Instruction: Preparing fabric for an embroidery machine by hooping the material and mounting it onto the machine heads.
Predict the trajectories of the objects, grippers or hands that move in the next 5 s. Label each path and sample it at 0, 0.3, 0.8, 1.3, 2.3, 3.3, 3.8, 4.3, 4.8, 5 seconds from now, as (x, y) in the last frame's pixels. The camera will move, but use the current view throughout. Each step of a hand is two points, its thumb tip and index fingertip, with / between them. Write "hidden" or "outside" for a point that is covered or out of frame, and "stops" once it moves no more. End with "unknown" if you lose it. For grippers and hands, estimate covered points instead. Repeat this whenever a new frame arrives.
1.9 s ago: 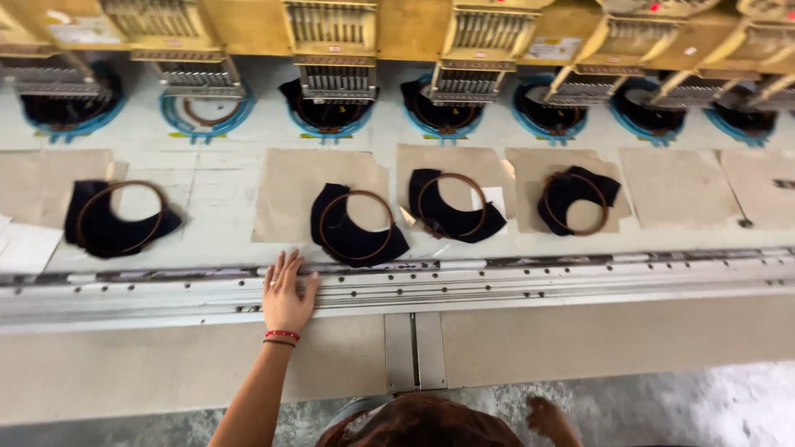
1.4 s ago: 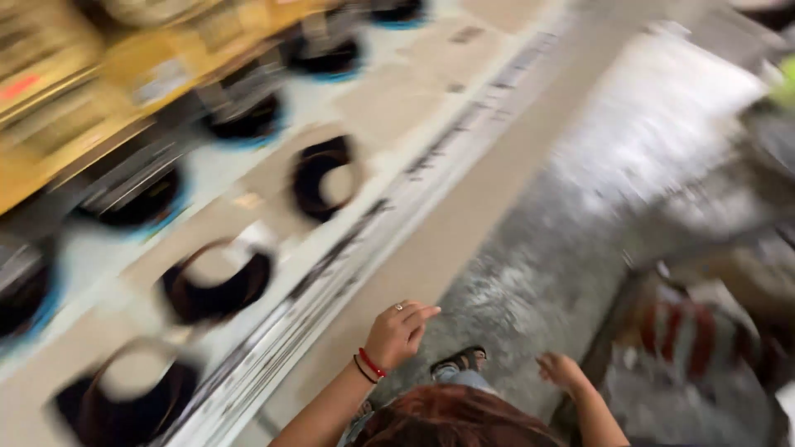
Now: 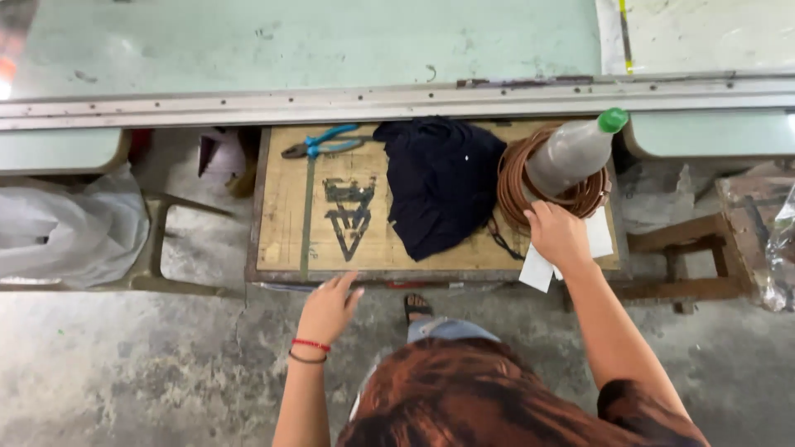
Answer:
brown outer embroidery hoop: hidden (541, 173) (576, 140) (587, 104) (349, 194) (348, 187) stops
brown inner embroidery hoop: hidden (542, 175) (581, 142) (595, 106) (351, 197) (313, 172) (308, 97) stops
curved navy fabric piece with white sticker: hidden hidden hidden hidden hidden hidden (435, 160) (448, 170) (391, 203) (359, 253)
left hand: (359, 290)/(355, 271) (343, 275)/(341, 259) (282, 234)/(291, 219) (267, 203)/(279, 186) (322, 213)/(315, 191) (298, 196)/(306, 196) (301, 123)/(304, 124) (327, 178)/(331, 170) (359, 202)/(368, 197) (356, 233)/(363, 228)
right hand: (522, 213)/(533, 205) (518, 213)/(537, 213) (559, 165)/(561, 190) (553, 111)/(561, 135) (371, 196)/(382, 174) (396, 160)/(394, 142) (461, 144)/(465, 139) (483, 144)/(485, 145) (323, 224)/(327, 227) (321, 217)/(324, 212)

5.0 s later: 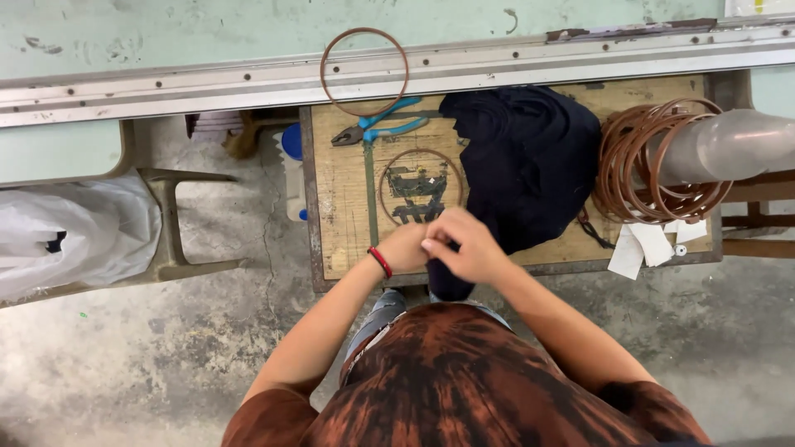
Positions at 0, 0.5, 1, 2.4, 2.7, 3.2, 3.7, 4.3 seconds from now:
curved navy fabric piece: hidden hidden hidden (430, 238) (423, 239) (430, 256) (422, 220) (425, 219)
curved navy fabric piece with white sticker: (450, 271) (472, 243) (544, 154) (488, 236) (503, 236) (573, 170) stops
left hand: (444, 249)/(447, 239) (432, 245)/(438, 223) (418, 223)/(422, 210) (438, 247)/(441, 240) (409, 233)/(414, 225) (417, 238)/(413, 233) (416, 257)/(418, 212) (411, 258)/(421, 215)
right hand: (421, 251)/(423, 242) (476, 229)/(466, 211) (567, 156)/(579, 144) (452, 258)/(442, 258) (519, 230)/(505, 221) (433, 243)/(431, 226) (424, 196)/(435, 193) (431, 195)/(433, 181)

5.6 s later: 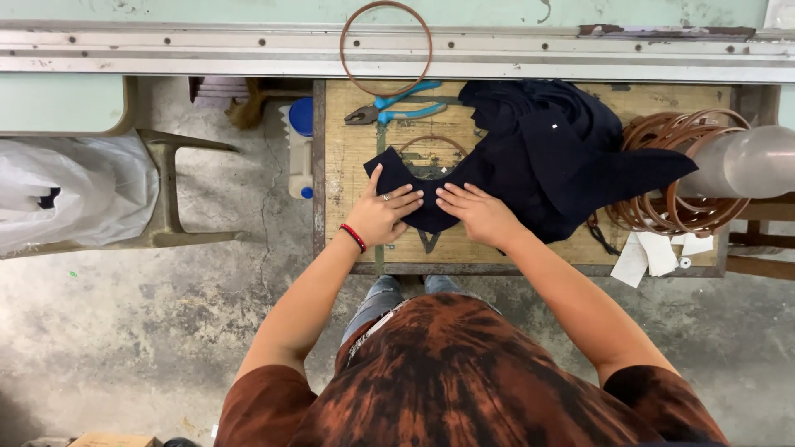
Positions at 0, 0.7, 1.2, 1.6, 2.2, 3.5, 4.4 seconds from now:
brown inner embroidery hoop: (386, 50) (386, 50) (431, 122) (429, 172) (427, 171) (428, 166) (427, 188)
left hand: (408, 220)/(424, 203) (419, 173)/(420, 154) (420, 164)/(419, 163) (416, 193)/(414, 173) (425, 162)/(409, 138) (426, 162)/(419, 132) (408, 155)/(386, 150)
right hand: (464, 214)/(438, 203) (475, 198)/(462, 173) (524, 173)/(516, 149) (481, 176)/(474, 156) (447, 168)/(452, 138) (442, 165)/(453, 138) (449, 153)/(455, 150)

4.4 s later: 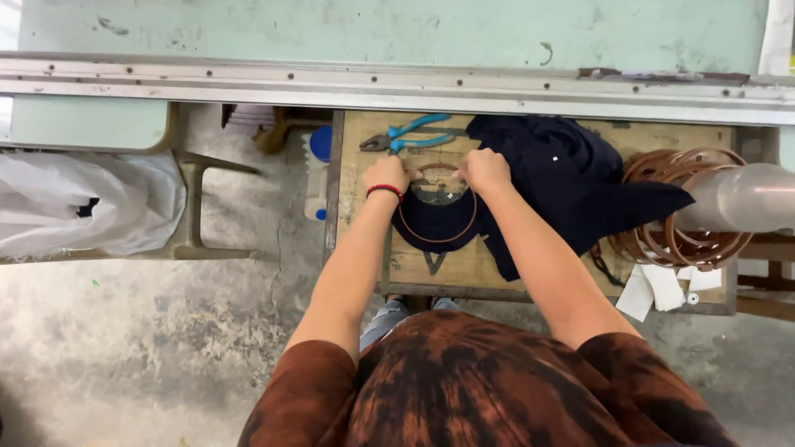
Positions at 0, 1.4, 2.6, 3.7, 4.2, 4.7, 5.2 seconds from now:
brown outer embroidery hoop: (436, 204) (435, 198) outside hidden hidden hidden hidden
brown inner embroidery hoop: (436, 204) (435, 198) outside hidden hidden hidden hidden
curved navy fabric piece: (436, 226) (434, 217) outside hidden hidden hidden hidden
brown outer embroidery hoop: hidden hidden hidden hidden hidden (718, 198) outside
brown inner embroidery hoop: hidden hidden hidden hidden hidden (718, 198) outside
left hand: (419, 172)/(398, 167) (412, 252)/(436, 231) outside (409, 342)/(409, 320) (387, 264)/(390, 245) (412, 263)/(412, 245) (455, 247)/(440, 199)
right hand: (458, 172)/(465, 170) (447, 228)/(443, 231) outside (669, 328)/(677, 304) (661, 218)/(662, 223) (656, 216)/(665, 222) (758, 187)/(788, 197)

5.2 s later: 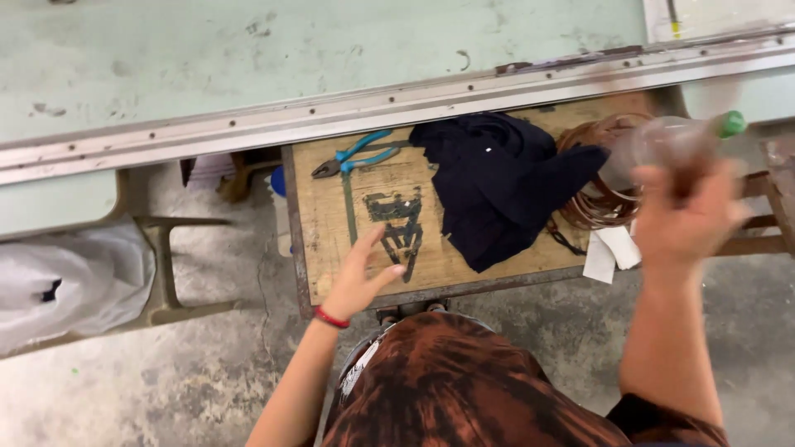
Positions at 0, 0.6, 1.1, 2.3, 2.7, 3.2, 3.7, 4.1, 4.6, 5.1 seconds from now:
curved navy fabric piece with white sticker: (528, 180) (528, 180) (528, 180) (528, 180) (528, 180) (532, 177) (420, 302) (404, 231) (402, 240) (404, 240)
brown outer embroidery hoop: (689, 155) (408, 257) (400, 214) stops
brown inner embroidery hoop: (689, 155) (407, 257) (400, 213) (402, 214) (394, 216) (323, 271) stops
left hand: (404, 267)/(384, 225) (372, 262)/(374, 254) (376, 238)/(360, 215) (394, 245)/(391, 245) (382, 246)/(379, 247) (344, 307)/(338, 303) (414, 322)/(413, 289) (377, 241)/(390, 234) (322, 261)/(302, 236) (385, 263)/(390, 238)
right hand: (638, 162)/(665, 166) (441, 248)/(436, 246) (427, 218)/(434, 197) (425, 228)/(437, 200) (431, 226)/(438, 197) (525, 215)/(519, 190) (439, 295)/(419, 291) (445, 238)/(419, 232) (426, 241)/(408, 230) (427, 240)/(405, 224)

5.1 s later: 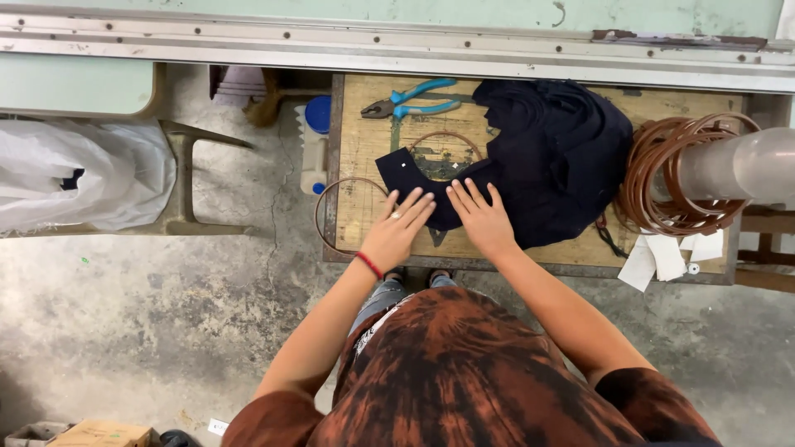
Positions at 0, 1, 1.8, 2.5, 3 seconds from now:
brown inner embroidery hoop: (354, 216) (354, 216) (354, 216) (354, 216) (349, 194)
left hand: (418, 224)/(430, 199) (422, 210)/(446, 196) (417, 214)/(445, 196) (400, 215)/(424, 191) (315, 201)/(311, 201)
right hand: (465, 209)/(447, 187) (482, 161)/(472, 147) (478, 155)/(472, 157) (441, 209)/(431, 193) (441, 209)/(432, 194)

